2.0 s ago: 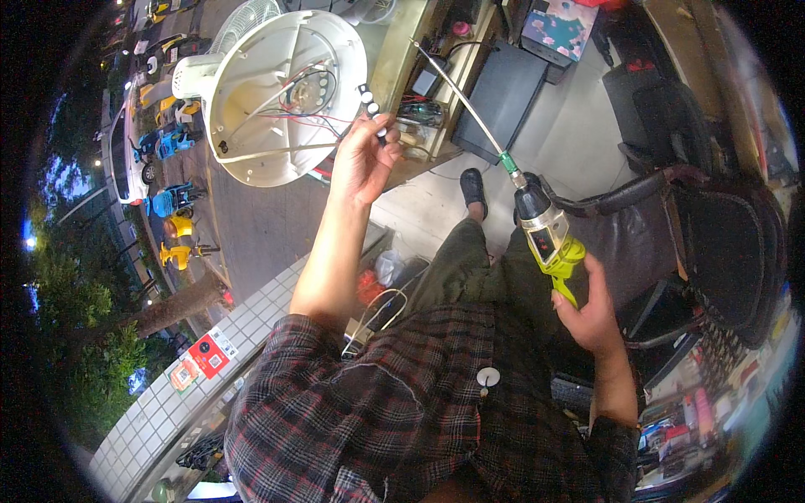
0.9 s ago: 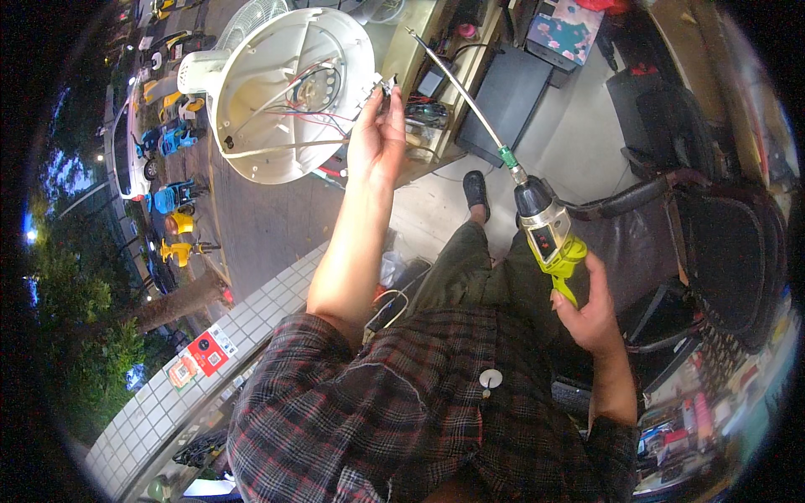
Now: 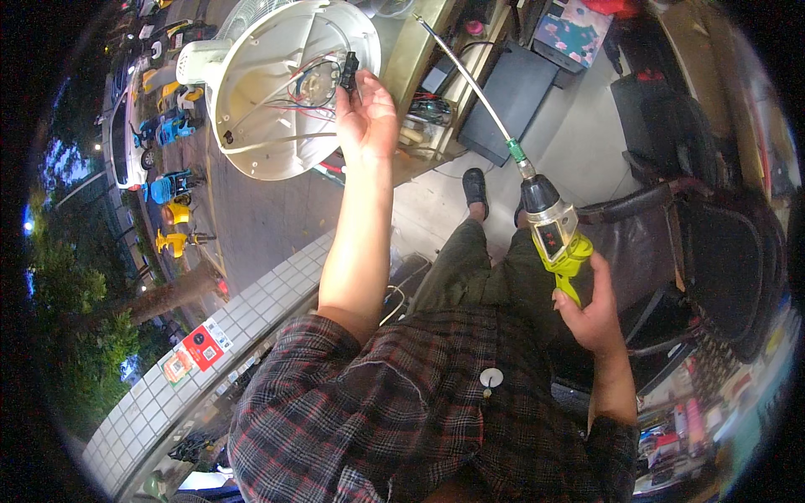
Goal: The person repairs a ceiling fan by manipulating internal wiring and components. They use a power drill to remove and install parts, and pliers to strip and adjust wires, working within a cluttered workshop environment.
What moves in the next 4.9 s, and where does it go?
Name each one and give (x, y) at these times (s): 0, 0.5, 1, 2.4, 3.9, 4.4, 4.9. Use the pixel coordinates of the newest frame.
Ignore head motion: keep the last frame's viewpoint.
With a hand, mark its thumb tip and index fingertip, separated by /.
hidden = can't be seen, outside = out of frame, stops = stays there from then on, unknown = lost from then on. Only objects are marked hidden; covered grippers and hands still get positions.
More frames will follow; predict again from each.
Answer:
green cordless drill with long bit: (551, 226) (548, 224) (548, 223) (546, 225) (534, 222) (504, 196) (505, 187)
right hand: (558, 296)/(580, 251) (556, 295)/(579, 250) (557, 293)/(577, 250) (555, 295)/(575, 250) (546, 291)/(565, 246) (538, 266)/(552, 213) (538, 259)/(554, 205)

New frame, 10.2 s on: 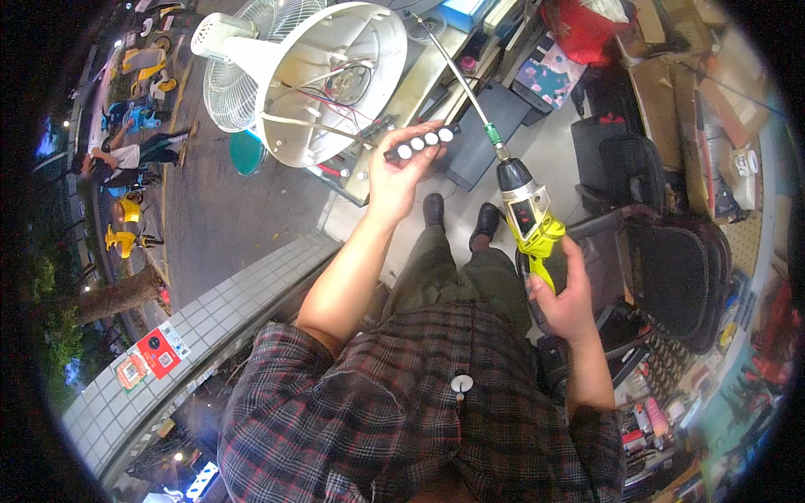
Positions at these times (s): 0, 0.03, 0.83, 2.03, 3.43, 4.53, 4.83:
green cordless drill with long bit: (525, 207) (525, 207) (525, 211) (517, 176) (412, 74) (425, 98) (425, 98)
black switch with white buttons: (423, 143) (423, 143) (422, 152) (373, 220) (355, 257) (404, 334) (433, 367)
left hand: (431, 149)/(426, 129) (432, 149)/(426, 129) (433, 158)/(432, 137) (384, 227)/(384, 217) (361, 262)/(358, 251) (411, 337)/(401, 333) (439, 367)/(430, 364)
right hand: (532, 280)/(555, 240) (532, 280)/(554, 240) (532, 283)/(553, 242) (530, 230)/(553, 194) (454, 88)/(468, 58) (443, 244)/(456, 249) (438, 293)/(444, 288)

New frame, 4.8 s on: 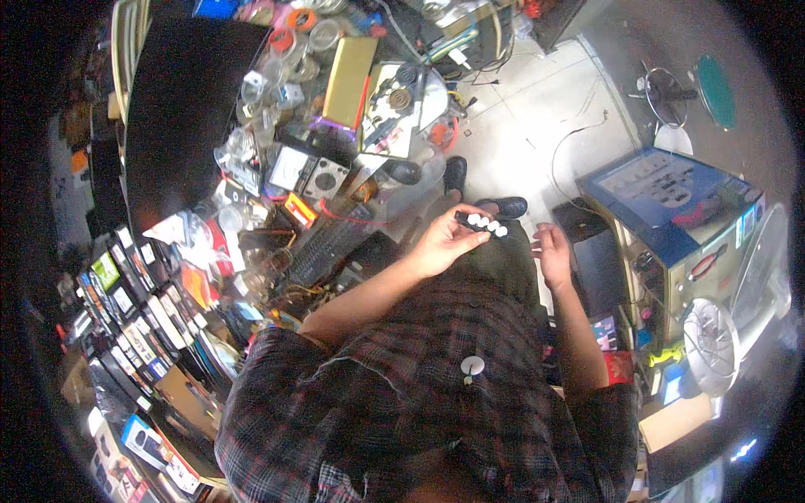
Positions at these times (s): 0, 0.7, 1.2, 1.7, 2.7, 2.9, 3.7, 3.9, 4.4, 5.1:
black switch with white buttons: (482, 224) (375, 210) (335, 173) (396, 147) (570, 221) (579, 222) (589, 221) (590, 219) (594, 219) (476, 183)
black switch with pink buttons: hidden (378, 131) (378, 122) (443, 136) (588, 204) (598, 202) (612, 220) (610, 221) (611, 219) (628, 216)
left hand: (484, 237)/(485, 218) (386, 221)/(380, 205) (349, 179)/(346, 164) (404, 156)/(408, 135) (550, 205)/(563, 182) (561, 204)/(578, 181) (571, 205)/(584, 182) (572, 204)/(586, 183) (581, 204)/(590, 182) (475, 169)/(478, 145)
right hand: (541, 228)/(537, 227) (399, 136)/(385, 122) (389, 121)/(382, 121) (455, 154)/(449, 128) (582, 237)/(598, 197) (594, 236)/(608, 197) (586, 247)/(631, 215) (585, 245)/(630, 217) (589, 242)/(631, 212) (649, 230)/(614, 216)

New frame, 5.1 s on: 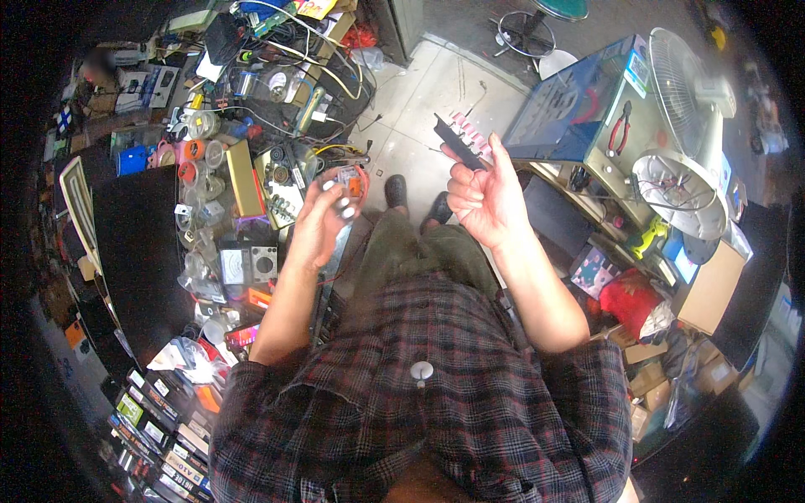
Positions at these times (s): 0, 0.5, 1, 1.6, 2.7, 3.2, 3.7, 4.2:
black switch with white buttons: (338, 201) (264, 225) (259, 225) stops
black switch with pink buttons: (464, 141) (452, 136) (450, 141) (436, 150) (431, 158) (419, 138) (425, 128) (421, 127)
red-handled pliers: (621, 127) (621, 127) (621, 127) (621, 127) (622, 115) (602, 117) (570, 121) (517, 131)
left hand: (339, 192)/(339, 174) (274, 226)/(256, 212) (266, 228)/(252, 217) (258, 221)/(235, 218) (428, 177)/(392, 106) (400, 136)/(408, 127) (421, 133)/(425, 124) (416, 124)/(421, 115)
right hand: (494, 137)/(449, 150) (483, 127)/(438, 153) (479, 131)/(436, 161) (469, 136)/(420, 168) (604, 115)/(624, 110) (611, 113)/(628, 110) (624, 97)/(642, 97) (541, 133)/(512, 121)

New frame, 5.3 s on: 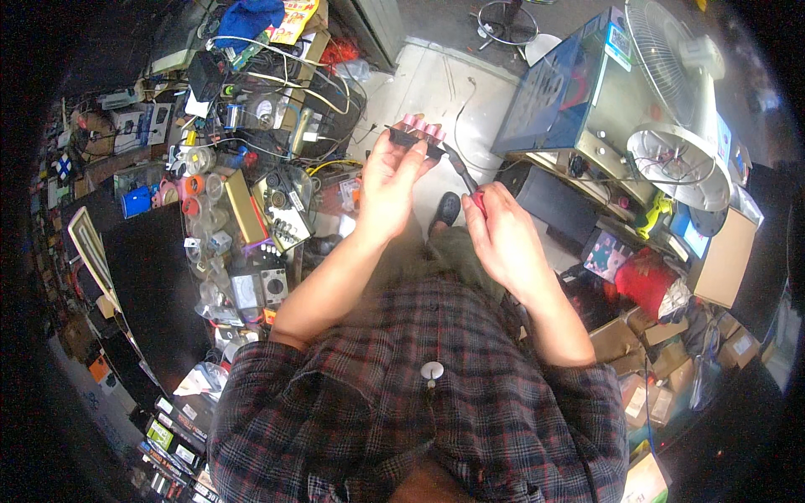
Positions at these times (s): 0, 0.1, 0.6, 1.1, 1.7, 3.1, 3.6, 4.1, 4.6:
black switch with pink buttons: (416, 137) (417, 140) (420, 146) (423, 149) (430, 162) (415, 202) (414, 194) (422, 199) (447, 157)
red-handled pliers: (468, 181) (466, 185) (452, 188) (454, 190) (468, 196) (473, 225) (474, 221) (482, 220) (506, 209)
left hand: (417, 142)/(417, 122) (422, 148)/(419, 126) (430, 164)/(422, 149) (432, 168)/(422, 137) (422, 170)/(431, 146) (422, 166)/(437, 194) (417, 159)/(434, 185) (423, 162)/(440, 184) (434, 168)/(435, 155)
right hand: (469, 203)/(482, 209) (467, 205)/(482, 212) (461, 205)/(473, 217) (459, 206)/(472, 216) (464, 211)/(476, 214) (470, 240)/(479, 237) (466, 235)/(475, 232) (478, 237)/(485, 234) (494, 233)/(502, 226)

